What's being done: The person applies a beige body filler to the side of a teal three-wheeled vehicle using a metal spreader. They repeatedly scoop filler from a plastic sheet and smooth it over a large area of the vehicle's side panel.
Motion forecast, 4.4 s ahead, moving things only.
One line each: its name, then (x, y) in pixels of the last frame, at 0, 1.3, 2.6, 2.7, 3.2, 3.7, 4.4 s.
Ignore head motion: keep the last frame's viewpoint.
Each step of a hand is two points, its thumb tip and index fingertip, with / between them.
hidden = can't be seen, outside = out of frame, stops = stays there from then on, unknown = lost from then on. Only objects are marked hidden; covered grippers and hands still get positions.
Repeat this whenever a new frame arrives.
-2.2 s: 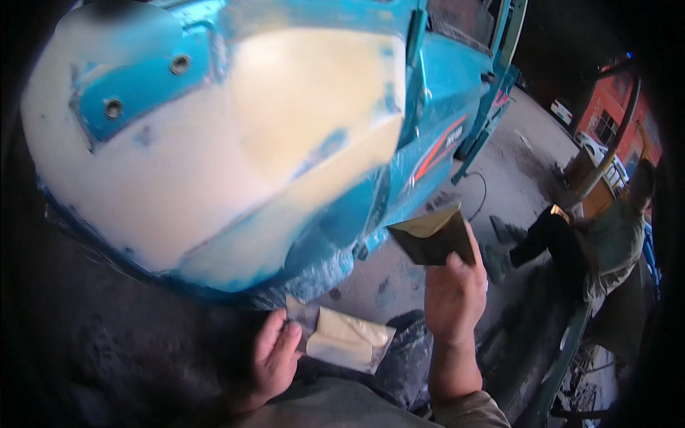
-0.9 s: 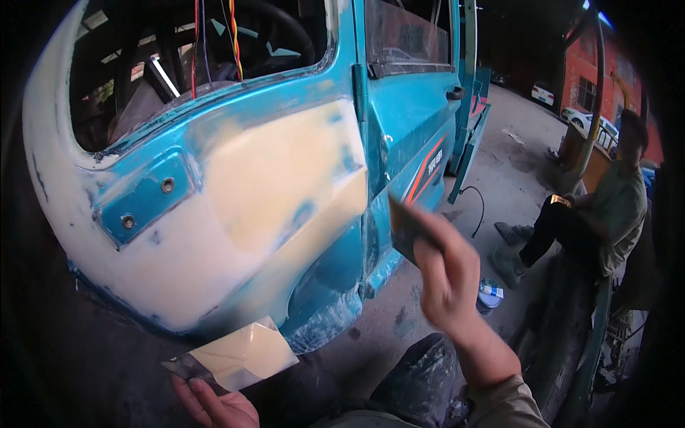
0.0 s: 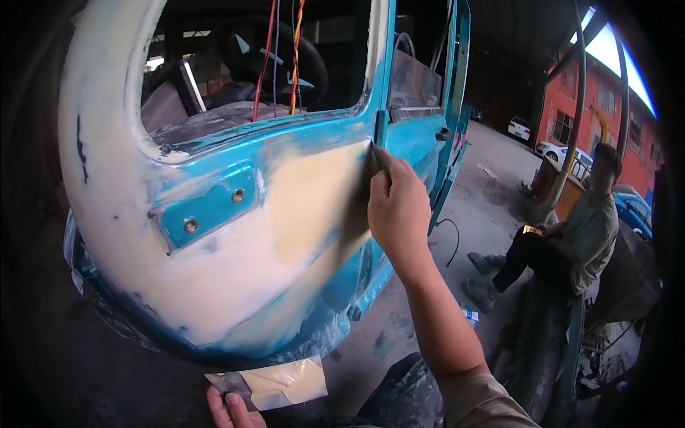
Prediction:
metal spreader: (377, 163) (336, 220) (206, 360) (300, 330) (389, 177) (378, 164) (354, 190)
sheet loaded with beige filler: (270, 385) (247, 413) (177, 412) (184, 410) (212, 403) stops
left hand: (237, 394)/(221, 383) (219, 408)/(206, 400) (152, 393)/(140, 382) (160, 394)/(145, 382) (174, 386)/(162, 374) (176, 385)/(167, 374) (184, 385)/(172, 374)
right hand: (383, 174)/(383, 154) (338, 247)/(343, 202) (222, 382)/(209, 354) (300, 356)/(296, 318) (398, 187)/(394, 168) (386, 174)/(386, 155) (353, 207)/(358, 176)

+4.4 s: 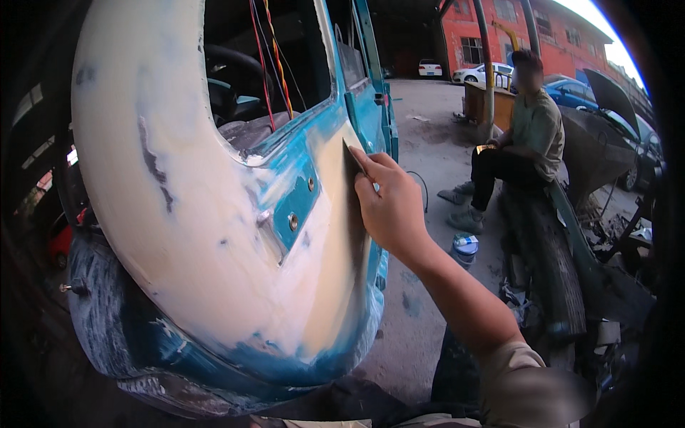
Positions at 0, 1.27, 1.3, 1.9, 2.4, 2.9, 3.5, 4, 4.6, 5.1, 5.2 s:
metal spreader: (358, 163) (313, 415) (321, 417) (416, 367) (385, 190) (378, 191) (350, 314) (327, 382) (374, 161) stops
sheet loaded with beige filler: (326, 424) outside outside (361, 408) (341, 408) outside outside outside outside stops
left hand: outside/(269, 426) outside outside (326, 420)/(301, 404) (324, 415)/(290, 424) outside outside outside outside stops
right hand: (365, 176)/(354, 151) outside/(285, 420) outside/(297, 417) (443, 367)/(422, 365) (401, 196)/(390, 183) (385, 204)/(375, 182) (352, 334)/(351, 298) (336, 400)/(319, 375) (389, 166)/(372, 151) (379, 166)/(369, 147) (378, 170)/(369, 149)

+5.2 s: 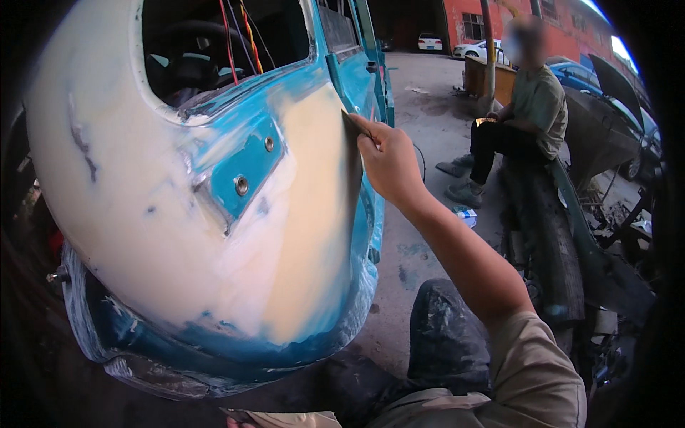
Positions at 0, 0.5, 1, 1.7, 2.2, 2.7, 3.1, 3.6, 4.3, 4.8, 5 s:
metal spreader: (358, 127) (331, 200) (309, 359) (408, 326) (398, 253) (368, 163) (362, 156) (342, 252) (301, 362) (389, 368) (407, 327)
sheet loaded with beige filler: (287, 418) (283, 423) outside (371, 379) (366, 386) (360, 392) (346, 402) (329, 427) outside (337, 402) (343, 390)
left hand: (264, 419)/(242, 419) (263, 423)/(240, 422) outside (330, 382)/(325, 358) (316, 373)/(333, 359) (316, 394)/(312, 367) (304, 405)/(295, 381) (283, 424)/(281, 401) outside/(272, 426) (303, 413)/(280, 400) (308, 402)/(283, 380)
right hand: (364, 134)/(354, 113) (347, 220)/(335, 182) (313, 390)/(283, 366) (428, 316)/(407, 322) (401, 241)/(393, 238) (382, 173)/(368, 151) (371, 171)/(361, 142) (348, 281)/(340, 232) (301, 388)/(280, 365) (418, 368)/(393, 368) (424, 314)/(404, 313)

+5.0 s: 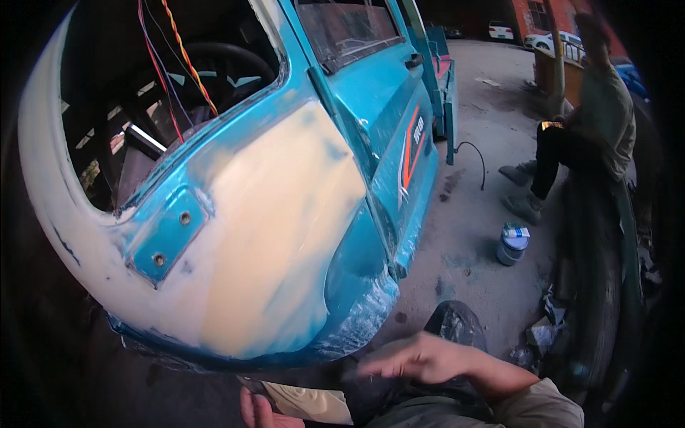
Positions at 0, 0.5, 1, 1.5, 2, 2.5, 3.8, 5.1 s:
metal spreader: (366, 371) (414, 168) (285, 146) (272, 180) (291, 228) (411, 271) (395, 335) (332, 172)
sheet loaded with beige filler: (298, 401) (324, 388) (335, 385) (336, 389) (346, 388) (313, 365) (333, 320) (334, 358)
left hand: (261, 400)/(252, 377) (281, 393)/(273, 368) (300, 393)/(284, 375) (295, 397)/(284, 376) (302, 396)/(294, 374) (273, 393)/(255, 370) (292, 346)/(285, 316) (314, 373)/(294, 367)
right hand: (391, 364)/(368, 358) (431, 158)/(420, 143) (312, 179)/(266, 164) (284, 222)/(245, 207) (305, 276)/(265, 267) (435, 298)/(418, 278) (401, 367)/(376, 367) (351, 193)/(324, 174)

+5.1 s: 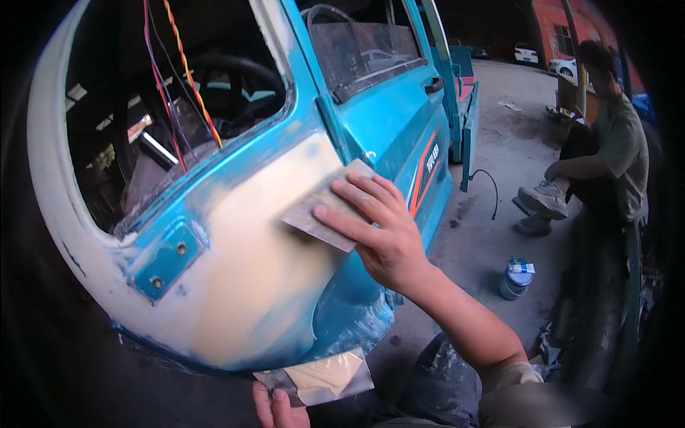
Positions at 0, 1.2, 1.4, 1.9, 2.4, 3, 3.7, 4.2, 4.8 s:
metal spreader: (333, 207) (474, 289) (423, 365) (380, 382) (477, 315) (375, 390) (425, 323) (352, 246) (289, 167)
sheet loaded with beige filler: (318, 379) (342, 345) (339, 338) (345, 340) (325, 339) (332, 336) (295, 346) (305, 371) (307, 379)
left hand: (296, 389)/(277, 381) (303, 358)/(305, 335) (301, 354)/(299, 329) (306, 351)/(305, 328) (278, 362)/(268, 334) (292, 355)/(286, 330) (247, 375)/(232, 351) (281, 385)/(263, 380) (286, 390)/(270, 385)
right hand: (351, 228)/(322, 210) (489, 289)/(486, 278) (430, 367)/(419, 365) (396, 396)/(371, 393) (476, 338)/(474, 321) (391, 404)/(366, 402) (443, 350)/(437, 335) (384, 256)/(354, 241) (312, 188)/(285, 164)

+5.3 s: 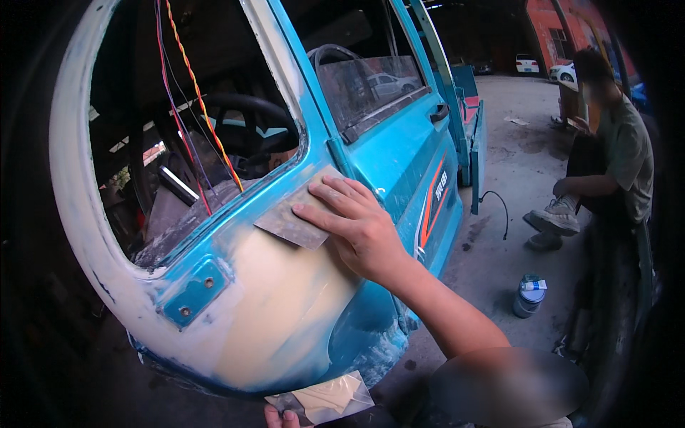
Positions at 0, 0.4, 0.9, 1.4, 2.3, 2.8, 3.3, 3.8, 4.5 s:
metal spreader: (302, 210) (309, 217) (322, 229) (321, 218) (325, 230) (343, 251) (318, 217) (328, 232) (355, 265)
sheet loaded with beige filler: (323, 399) (328, 400) (330, 400) (331, 399) (335, 399) (338, 401) (333, 401) (338, 402) (345, 402)
left hand: (301, 410)/(288, 405) (304, 413)/(291, 406) (307, 410)/(293, 405) (299, 412)/(288, 397) (310, 410)/(298, 405) (313, 412)/(301, 405) (313, 413)/(296, 405) (314, 411)/(301, 406) (321, 412)/(309, 406)
right hand: (326, 226)/(299, 207) (336, 230)/(304, 215) (348, 244)/(318, 227) (347, 231)/(315, 217) (352, 240)/(320, 228) (365, 259)/(337, 249) (343, 227)/(311, 216) (348, 244)/(323, 228) (380, 271)/(354, 259)

